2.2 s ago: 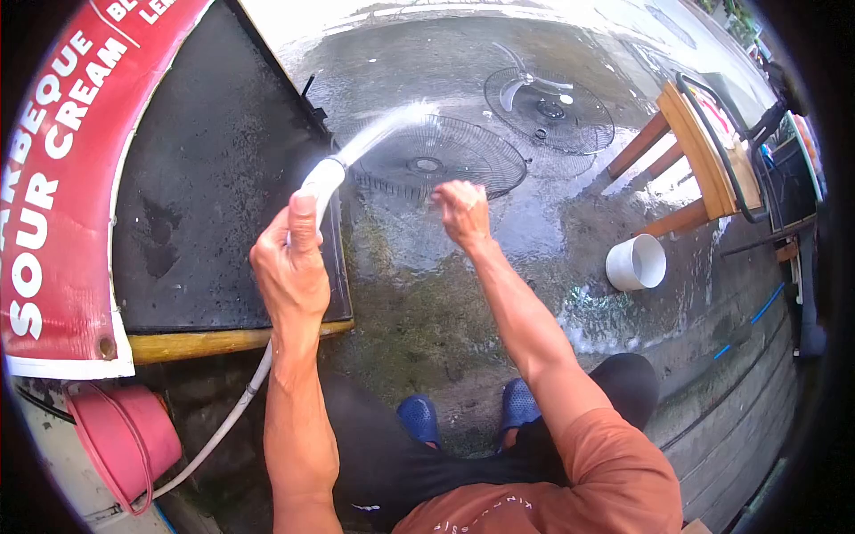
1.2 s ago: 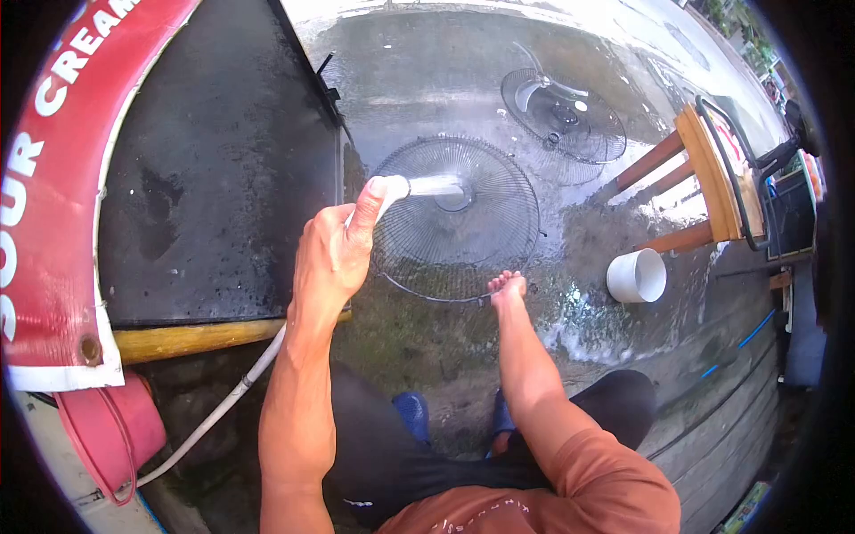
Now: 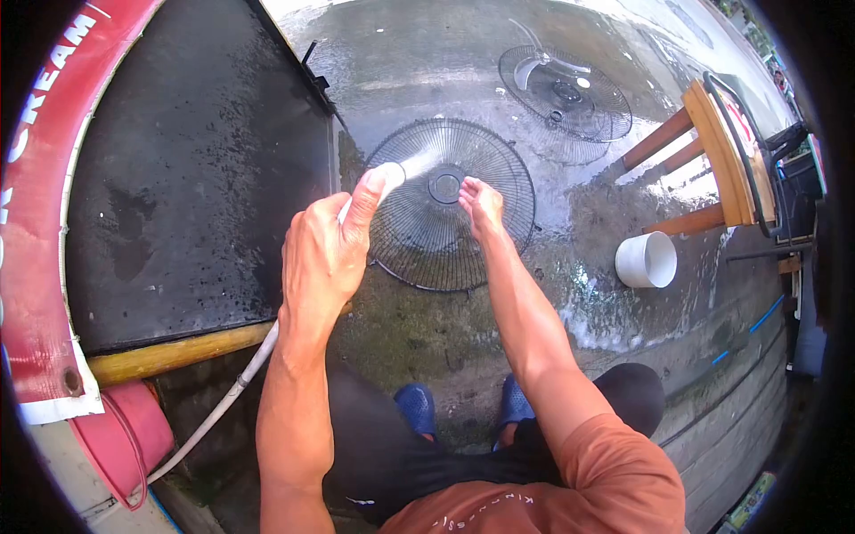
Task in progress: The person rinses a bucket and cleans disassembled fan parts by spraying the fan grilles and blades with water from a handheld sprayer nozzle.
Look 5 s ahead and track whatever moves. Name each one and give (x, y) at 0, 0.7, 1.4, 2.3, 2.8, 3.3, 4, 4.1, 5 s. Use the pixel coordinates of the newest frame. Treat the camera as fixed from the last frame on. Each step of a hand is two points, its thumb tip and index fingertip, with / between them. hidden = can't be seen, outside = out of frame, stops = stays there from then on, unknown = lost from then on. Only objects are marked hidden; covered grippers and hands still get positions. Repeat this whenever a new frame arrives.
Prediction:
white sprayer nozzle with hose: (383, 179) (412, 202) (383, 212) (408, 210) (400, 207) (347, 213) (397, 291) (397, 290) (375, 198)
black domed front fan grille: (446, 204) (446, 204) (446, 204) (446, 204) (447, 201) (448, 99) (342, 173) (333, 173) (325, 155)
left hand: (377, 175)/(349, 233) (401, 200)/(370, 253) (393, 206)/(347, 259) (394, 207)/(368, 267) (378, 208)/(358, 267) (318, 211)/(324, 276) (437, 284)/(374, 335) (439, 280)/(376, 332) (354, 192)/(348, 264)
right hand: (473, 178)/(464, 180) (479, 173)/(462, 171) (442, 191)/(434, 199) (503, 230)/(532, 238) (525, 231)/(514, 244) (512, 42)/(517, 75) (295, 167)/(289, 171) (272, 172)/(263, 176) (445, 98)/(444, 76)

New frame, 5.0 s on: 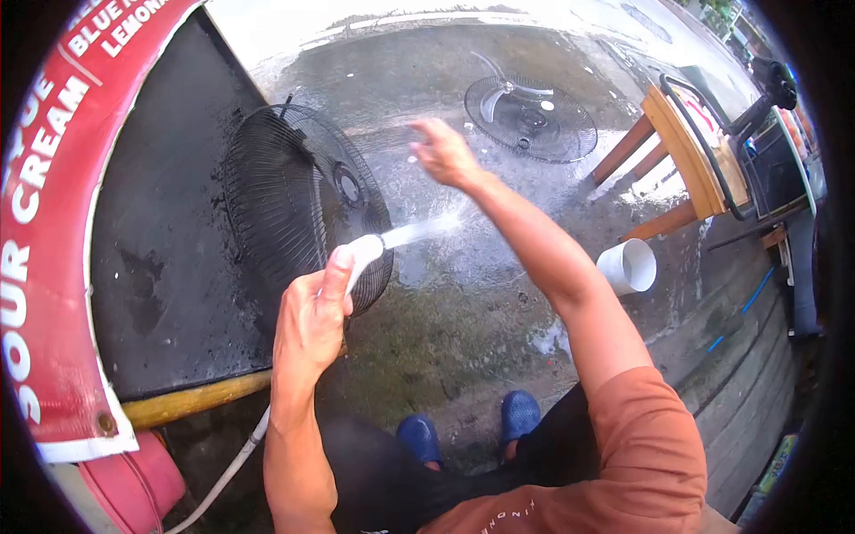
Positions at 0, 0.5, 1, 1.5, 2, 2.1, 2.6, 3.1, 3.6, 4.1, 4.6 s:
white sprayer nozzle with hose: (361, 252) (368, 296) (365, 314) (340, 265) (400, 267) (401, 268) (427, 277) (435, 280) (427, 269) (422, 258) (410, 258)
black rear fan grille with open hub: (532, 119) (532, 119) (527, 130) (529, 207) (518, 266) stops
translucent three-blade fan propeller: (506, 87) (506, 87) (507, 97) (497, 152) (498, 206) (504, 210) (504, 210) (517, 210) (507, 203) (486, 211) (464, 199)
small white round fan cap: (546, 105) (546, 105) (548, 115) (547, 172) (549, 234) (556, 239) stops
small black ring nut: (522, 144) (522, 144) (517, 155) (504, 247) (490, 310) stops
left hand: (342, 250)/(342, 311) (351, 289)/(351, 348) (346, 309)/(352, 362) (302, 274)/(340, 320) (388, 272)/(372, 313) (389, 274)/(371, 314) (418, 285)/(390, 318) (427, 286)/(400, 324) (417, 273)/(400, 313) (415, 263)/(394, 303) (407, 263)/(377, 304)
right hand: (415, 145)/(412, 124) (529, 178)/(532, 148) (520, 166)/(518, 166) (528, 286)/(527, 279) (511, 331)/(507, 319) (505, 300)/(503, 292) (511, 221)/(496, 219) (509, 223)/(514, 222) (487, 221)/(490, 222) (472, 238)/(472, 238) (466, 220)/(472, 219)

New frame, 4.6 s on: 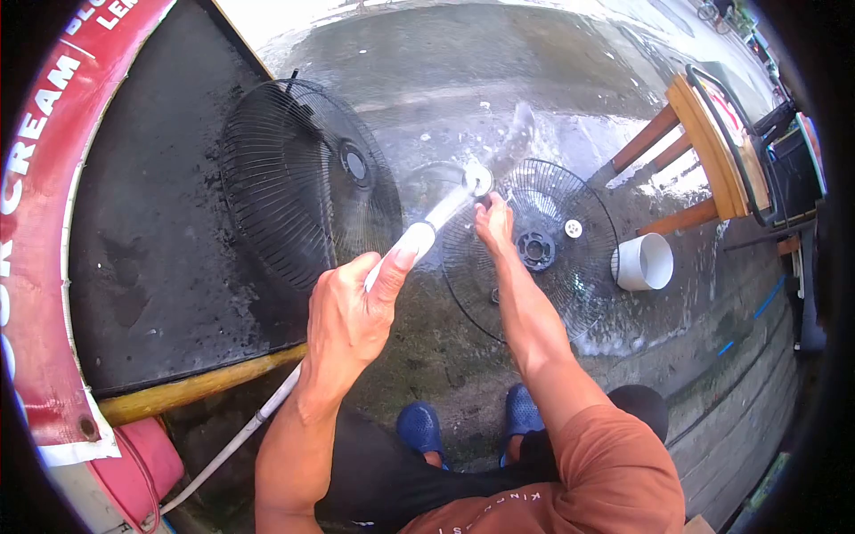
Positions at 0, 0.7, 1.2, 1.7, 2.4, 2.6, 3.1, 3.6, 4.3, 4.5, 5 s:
white sprayer nozzle with hose: (412, 244) (414, 235) (411, 233) (399, 229) (394, 221) (403, 220) (402, 218) (391, 208) stops
translucent three-blade fan propeller: (477, 180) (484, 167) (497, 167) (514, 163) (514, 164) (513, 156) (487, 141) (477, 156) (469, 162) stops
left hand: (407, 250)/(375, 293) (408, 248)/(381, 285) (405, 239)/(375, 283) (401, 230)/(368, 276) (394, 223)/(365, 272) (396, 225)/(369, 272) (388, 229)/(382, 255) (371, 214)/(374, 262) (367, 205)/(372, 259) stops
right hand: (479, 203)/(485, 202) (492, 188)/(509, 159) (511, 193)/(513, 152) (526, 184)/(529, 150) (521, 186)/(530, 153) (503, 177)/(532, 151) (483, 155)/(476, 156) (477, 174)/(473, 169) (469, 183)/(471, 169) (469, 183)/(469, 171) (471, 181)/(492, 153)

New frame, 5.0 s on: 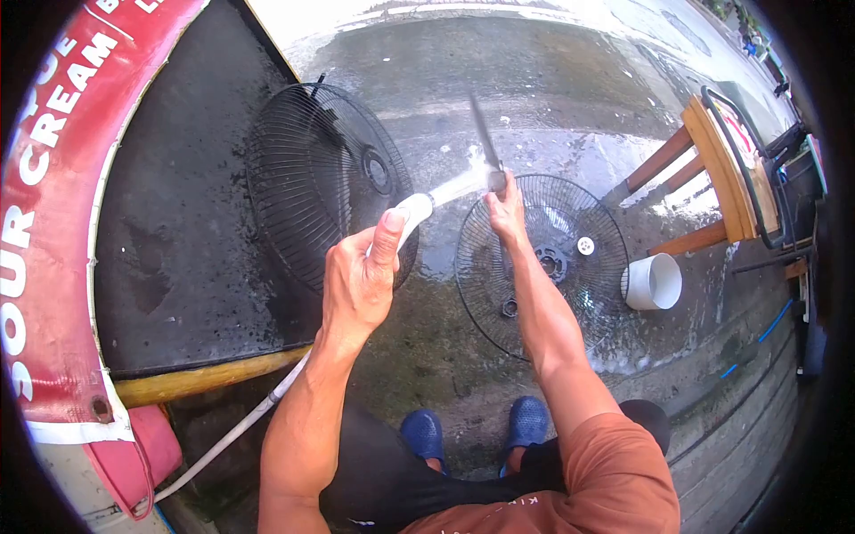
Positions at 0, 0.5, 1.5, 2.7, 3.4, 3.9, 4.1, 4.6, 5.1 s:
white sprayer nozzle with hose: (412, 214) (386, 208) (406, 214) (411, 216) (415, 214) (401, 208) (397, 208) (410, 205) (410, 216)
translucent three-blade fan propeller: (494, 178) (491, 168) (515, 183) (485, 208) (486, 207) (490, 203) (498, 202) (501, 203) (495, 178)
left hand: (392, 212)/(392, 264) (370, 211)/(368, 259) (397, 213)/(379, 261) (403, 211)/(390, 256) (405, 209)/(394, 258) (396, 204)/(383, 252) (397, 203)/(379, 251) (398, 203)/(394, 241) (394, 217)/(389, 264)
right hand: (489, 195)/(511, 168) (495, 198)/(499, 159) (513, 208)/(524, 174) (484, 225)/(484, 214) (486, 223)/(483, 214) (488, 223)/(486, 210) (496, 223)/(494, 210) (500, 224)/(499, 207) (495, 209)/(503, 172)

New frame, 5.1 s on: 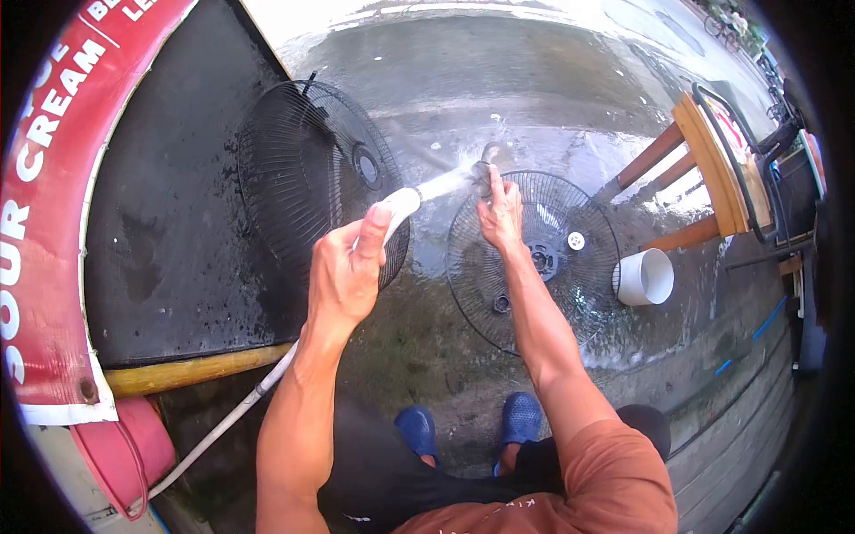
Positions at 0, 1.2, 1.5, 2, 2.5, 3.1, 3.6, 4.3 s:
white sprayer nozzle with hose: (398, 207) (422, 208) (408, 204) (399, 202) (396, 202) (444, 232) stops
translucent three-blade fan propeller: (485, 174) (495, 176) (501, 188) (508, 178) (513, 199) (525, 160) (531, 172) (504, 181)
left hand: (382, 206)/(378, 256) (413, 209)/(396, 245) (411, 203)/(380, 244) (398, 198)/(377, 245) (393, 196)/(371, 245) (435, 234)/(408, 278) (443, 241)/(405, 284) (445, 231)/(405, 277)
right hand: (485, 204)/(493, 167) (501, 209)/(497, 174) (509, 211)/(508, 178) (508, 205)/(514, 172) (516, 221)/(524, 188) (505, 171)/(527, 157) (516, 187)/(512, 170) (488, 189)/(505, 176)

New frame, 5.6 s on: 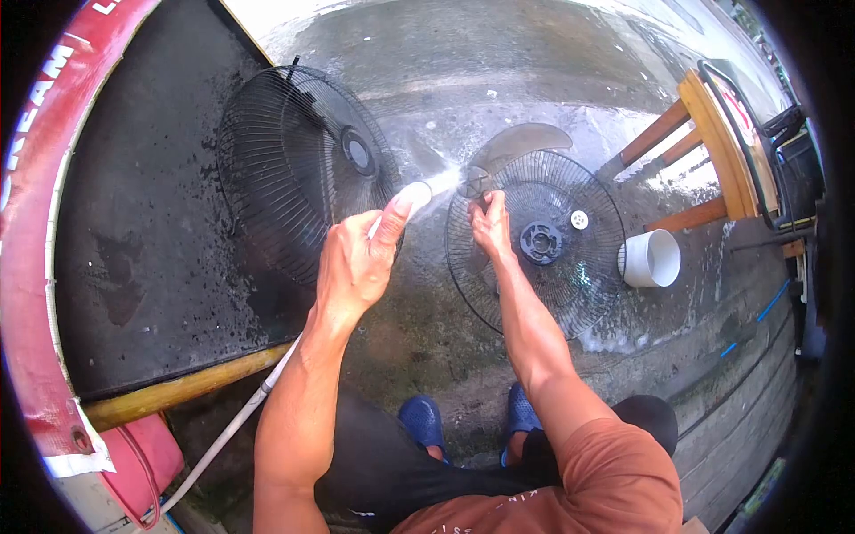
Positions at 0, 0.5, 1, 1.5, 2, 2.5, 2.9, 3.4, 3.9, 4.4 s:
white sprayer nozzle with hose: (410, 200) (401, 204) (398, 193) (419, 219) (436, 251) (442, 292) (454, 304) (449, 304) (441, 309) (433, 313)
translucent three-blade fan propeller: (474, 183) (474, 186) (484, 179) (487, 194) (473, 227) (480, 232) (480, 232) (480, 232) (480, 232) (487, 222)
left hand: (404, 199)/(381, 246) (396, 198)/(373, 251) (389, 191)/(378, 243) (419, 215)/(388, 262) (433, 245)/(417, 274) (450, 269)/(443, 282) (504, 230)/(489, 242) (506, 219)/(500, 234) (476, 247)/(489, 223) (479, 213)/(471, 224)
right hand: (473, 203)/(487, 199) (478, 207)/(491, 202) (487, 204)/(499, 193) (494, 223)/(501, 186) (467, 241)/(464, 237) (439, 292)/(437, 291) (441, 313)/(443, 305) (434, 319)/(441, 305) (428, 322)/(432, 311) (417, 324)/(425, 312)

